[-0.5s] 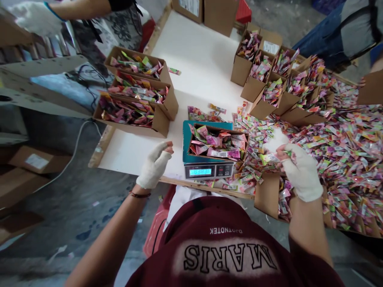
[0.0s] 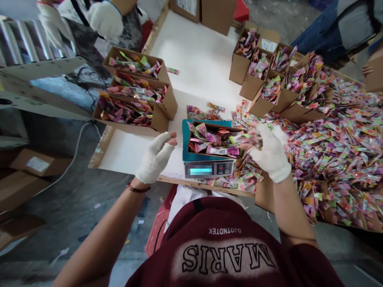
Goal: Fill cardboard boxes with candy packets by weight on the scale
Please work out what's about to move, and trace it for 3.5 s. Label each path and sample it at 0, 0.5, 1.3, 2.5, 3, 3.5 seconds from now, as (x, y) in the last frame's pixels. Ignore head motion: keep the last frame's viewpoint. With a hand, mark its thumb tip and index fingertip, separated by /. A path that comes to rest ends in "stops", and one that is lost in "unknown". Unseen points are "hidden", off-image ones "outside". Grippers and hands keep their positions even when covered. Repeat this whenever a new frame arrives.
open cardboard box of candy packets: (216, 140) (216, 140) (216, 140) hidden (204, 140) (205, 140)
left hand: (174, 143)/(175, 137) (169, 152)/(169, 148) (168, 153)/(169, 148) unknown
right hand: (246, 140)/(248, 130) (247, 159)/(250, 154) (245, 158)/(247, 154) (244, 177)/(247, 173) (246, 166)/(249, 163) unknown

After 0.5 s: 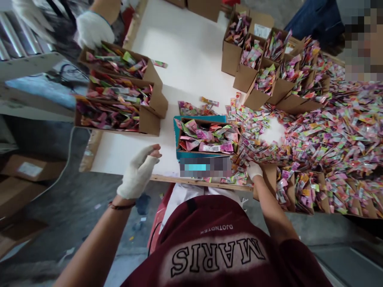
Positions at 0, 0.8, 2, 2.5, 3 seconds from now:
open cardboard box of candy packets: (208, 136) (208, 136) hidden (196, 137) (198, 137)
right hand: (242, 154)/(245, 150) (240, 154)/(242, 150) (240, 173)/(243, 168) (242, 161)/(245, 158) unknown

